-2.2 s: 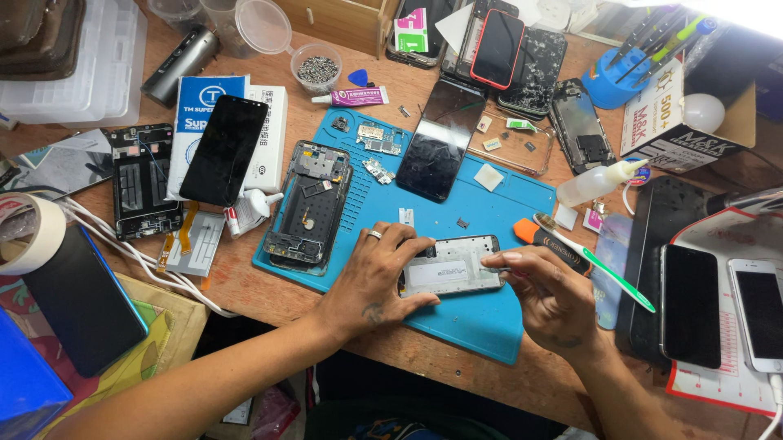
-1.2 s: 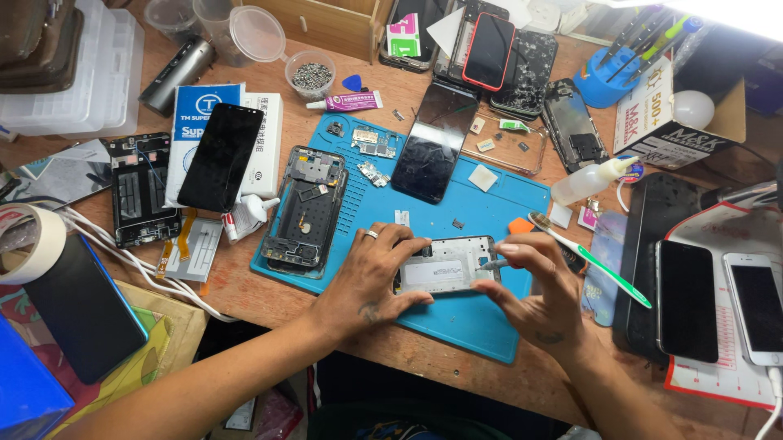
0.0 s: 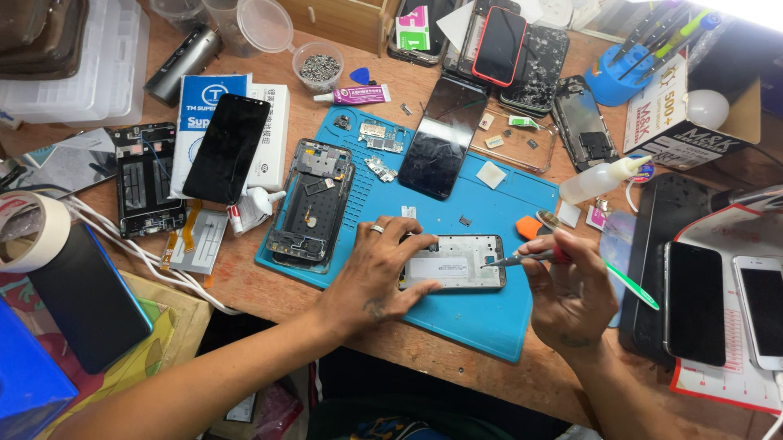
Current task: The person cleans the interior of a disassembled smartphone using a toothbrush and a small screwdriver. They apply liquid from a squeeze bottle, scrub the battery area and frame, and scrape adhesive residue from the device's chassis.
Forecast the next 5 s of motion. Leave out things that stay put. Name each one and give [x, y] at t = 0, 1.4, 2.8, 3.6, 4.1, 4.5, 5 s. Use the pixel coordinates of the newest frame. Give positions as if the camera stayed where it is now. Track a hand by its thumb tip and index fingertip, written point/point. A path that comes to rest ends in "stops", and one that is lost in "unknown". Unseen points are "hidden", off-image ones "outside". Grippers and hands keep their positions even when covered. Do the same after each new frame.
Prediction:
small screwdriver with red cap: [529, 258] [529, 260] [533, 247] [529, 241] [536, 231] [520, 250] [531, 243]
left hand: [437, 292]/[432, 245] [306, 47]/[317, 27] [417, 309]/[384, 235] stops
right hand: [526, 266]/[558, 234] [528, 269]/[563, 243] [522, 253]/[545, 229] [504, 254]/[533, 219] [501, 242]/[550, 205] [492, 253]/[520, 233] [510, 251]/[542, 220]

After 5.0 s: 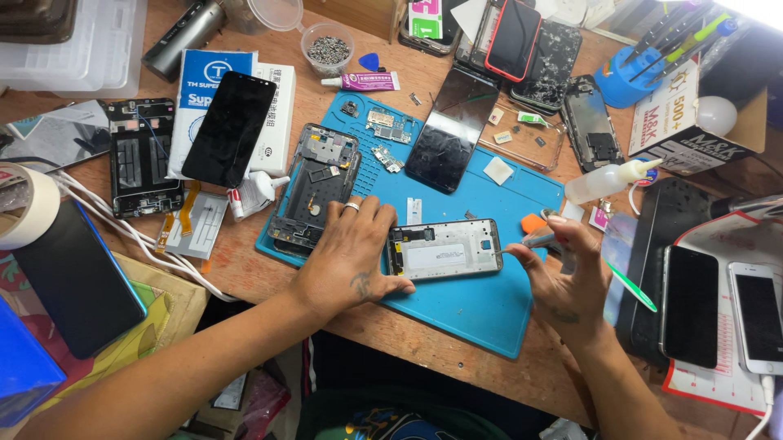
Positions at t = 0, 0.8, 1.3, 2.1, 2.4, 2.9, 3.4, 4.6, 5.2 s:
small screwdriver with red cap: [537, 241] [536, 248] [538, 241] [539, 239] [548, 251] [516, 273] [542, 260] [544, 252] [542, 252]
left hand: [414, 300]/[386, 229] [414, 302]/[385, 229] [419, 301]/[389, 228] [416, 296]/[395, 208] [437, 265]/[426, 239] [448, 293]/[437, 282] [367, 142]/[364, 137] [451, 284]/[448, 224] [449, 285]/[447, 222]
right hand: [514, 249]/[551, 219] [511, 254]/[546, 222] [525, 251]/[547, 218] [527, 248]/[561, 214] [537, 259]/[587, 224] [510, 282]/[553, 248] [529, 268]/[579, 238] [524, 256]/[558, 233] [522, 258]/[559, 237]

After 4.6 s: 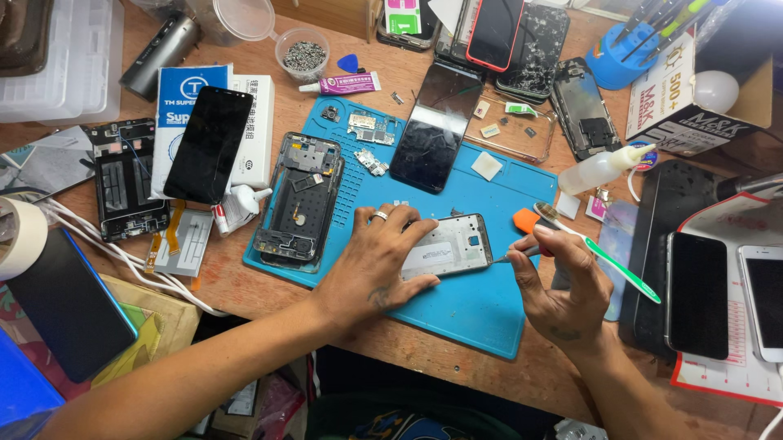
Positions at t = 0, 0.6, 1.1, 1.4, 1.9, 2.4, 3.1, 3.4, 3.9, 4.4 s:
small screwdriver with red cap: [529, 251] [527, 251] [528, 254] [520, 256] [521, 258] [515, 259] [518, 255] [521, 253] [536, 246] [534, 220]
left hand: [438, 287]/[432, 226] [437, 288]/[431, 224] [437, 290]/[431, 224] [437, 290]/[430, 225] [436, 289]/[431, 225] [437, 290]/[431, 227] [436, 291]/[431, 228] [435, 290]/[430, 227] [445, 285]/[442, 235] [491, 267]/[495, 257]
right hand: [509, 256]/[540, 231] [508, 257]/[543, 234] [504, 253]/[540, 231] [508, 262]/[521, 230] [516, 264]/[520, 240] [515, 270]/[516, 248] [518, 270]/[527, 240] [516, 266]/[531, 232] [540, 250]/[559, 222] [522, 233]/[541, 197]

